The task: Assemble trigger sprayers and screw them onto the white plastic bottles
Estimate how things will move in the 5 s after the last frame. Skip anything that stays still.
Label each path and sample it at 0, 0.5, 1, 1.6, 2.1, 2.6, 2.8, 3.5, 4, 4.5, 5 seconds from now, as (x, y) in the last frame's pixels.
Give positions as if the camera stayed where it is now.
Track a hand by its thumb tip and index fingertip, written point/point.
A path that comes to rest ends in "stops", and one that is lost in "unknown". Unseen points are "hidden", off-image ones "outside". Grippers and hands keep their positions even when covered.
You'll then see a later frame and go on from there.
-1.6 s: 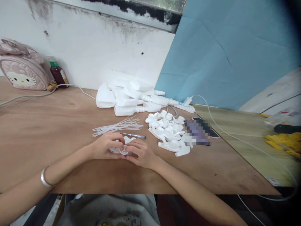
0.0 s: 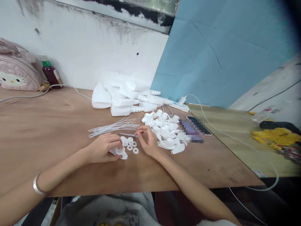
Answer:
thin white dip tube: (125, 134) (121, 134) (123, 134) (138, 132) (144, 122) (140, 117) (135, 119) (137, 127) (138, 127) (137, 127) (141, 128)
right hand: (139, 133)/(138, 130) (131, 138)/(129, 132) (136, 132)/(136, 135) (150, 123)/(155, 118) (158, 120)/(158, 119) (147, 126)/(145, 123) (142, 129)/(141, 126) (128, 140)/(129, 141) (127, 140)/(129, 141) (126, 140)/(128, 142) (126, 144)/(126, 145)

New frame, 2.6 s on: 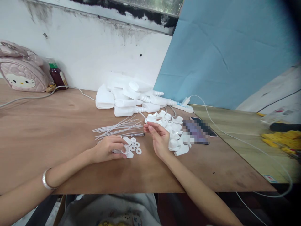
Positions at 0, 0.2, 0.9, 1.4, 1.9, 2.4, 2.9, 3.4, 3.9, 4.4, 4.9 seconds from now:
white trigger sprayer head: (126, 151) (125, 151) (126, 150) (126, 150) (126, 150) (126, 151) (125, 150) (125, 150) (125, 147) (126, 145) (135, 141)
thin white dip tube: (143, 117) (138, 120) (140, 128) (141, 127) (141, 127) (144, 129) (144, 129) (143, 128) (131, 122) (118, 109) (99, 126)
left hand: (126, 156)/(123, 154) (126, 156)/(122, 151) (128, 156)/(123, 149) (128, 156)/(123, 150) (128, 156)/(123, 150) (128, 156)/(125, 150) (128, 156)/(124, 147) (128, 157)/(124, 147) (127, 152)/(123, 143) (114, 129)/(120, 134) (102, 100)/(101, 102)
right hand: (150, 127)/(148, 124) (145, 129)/(144, 126) (132, 140)/(132, 141) (130, 141)/(132, 142) (130, 141)/(131, 143) (130, 144)/(129, 146) (128, 146)/(129, 149) (128, 146)/(129, 151) (122, 155)/(126, 141) (127, 150)/(129, 137) (133, 143)/(131, 134)

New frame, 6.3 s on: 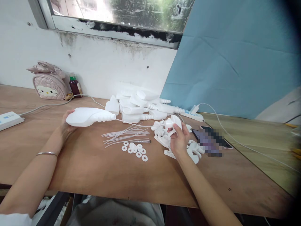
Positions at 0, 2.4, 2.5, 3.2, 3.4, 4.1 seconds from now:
white trigger sprayer head: (174, 124) (155, 140) (157, 139) (158, 138) (159, 136) (154, 141)
white plastic bottle: (88, 117) (118, 131) (119, 129) (123, 127) (122, 127) (119, 130)
left hand: (76, 110)/(83, 111) (105, 121)/(107, 127) (106, 120)/(108, 126) (110, 122)/(112, 113) (111, 128)/(112, 115) (105, 124)/(107, 119)
right hand: (174, 124)/(176, 120) (148, 144)/(152, 133) (149, 141)/(153, 131) (151, 139)/(154, 134) (153, 136)/(155, 132) (146, 140)/(147, 138)

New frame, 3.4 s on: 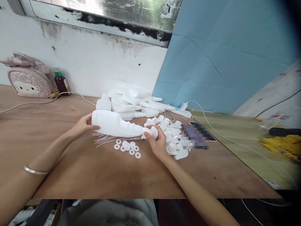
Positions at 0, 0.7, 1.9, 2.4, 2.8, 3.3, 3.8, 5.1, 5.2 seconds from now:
white trigger sprayer head: (151, 132) (147, 137) (143, 141) (144, 140) (146, 138) (147, 136) (149, 136) (177, 140) (178, 140)
white plastic bottle: (114, 124) (111, 127) (114, 129) (114, 129) (114, 128) (114, 129) (114, 129) (131, 134) (131, 135)
left hand: (102, 126)/(103, 113) (96, 122)/(98, 117) (104, 133)/(111, 122) (103, 132)/(110, 121) (103, 133)/(109, 121) (102, 133)/(109, 123) (102, 133)/(109, 124) (116, 140)/(121, 126) (116, 141)/(121, 127)
right hand: (146, 133)/(147, 128) (138, 136)/(140, 134) (141, 141)/(136, 140) (143, 139)/(137, 136) (145, 135)/(143, 129) (146, 135)/(142, 129) (146, 135)/(142, 130) (157, 140)/(152, 123) (160, 139)/(154, 123)

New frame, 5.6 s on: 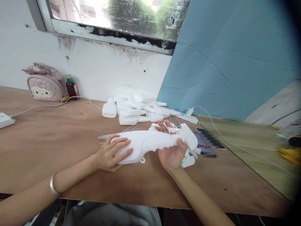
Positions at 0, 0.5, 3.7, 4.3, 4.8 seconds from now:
white trigger sprayer head: (186, 137) (166, 107) (60, 71) stops
white plastic bottle: (139, 144) (128, 134) (68, 96) (69, 99) (69, 99)
left hand: (124, 160)/(132, 150) (128, 157)/(122, 125) (80, 111)/(78, 109) unknown
right hand: (179, 137)/(164, 125) (147, 114)/(146, 101) (142, 145)/(138, 144) (157, 138)/(160, 135) (163, 141)/(158, 136)

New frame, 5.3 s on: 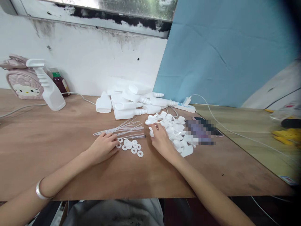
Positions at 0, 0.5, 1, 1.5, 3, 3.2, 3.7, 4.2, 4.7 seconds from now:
white trigger sprayer head: (153, 132) (149, 134) (127, 147) (123, 154) (122, 156) (122, 157) (121, 156) (121, 158) (122, 155)
white ring gasket: (119, 146) (117, 144) (120, 147) (124, 153) stops
left hand: (118, 148)/(118, 146) (117, 144)/(116, 147) (120, 144)/(119, 148) (124, 151)/(122, 153) (121, 160)/(122, 158) (121, 160)/(122, 157) (120, 158)/(120, 158) (120, 160)/(121, 159) (120, 160)/(121, 156)
right hand: (158, 137)/(149, 127) (152, 137)/(147, 130) (128, 151)/(129, 139) (122, 161)/(124, 147) (122, 162)/(125, 160) (122, 162)/(124, 158) (120, 162)/(123, 160) (121, 163)/(124, 161) (123, 161)/(124, 158)

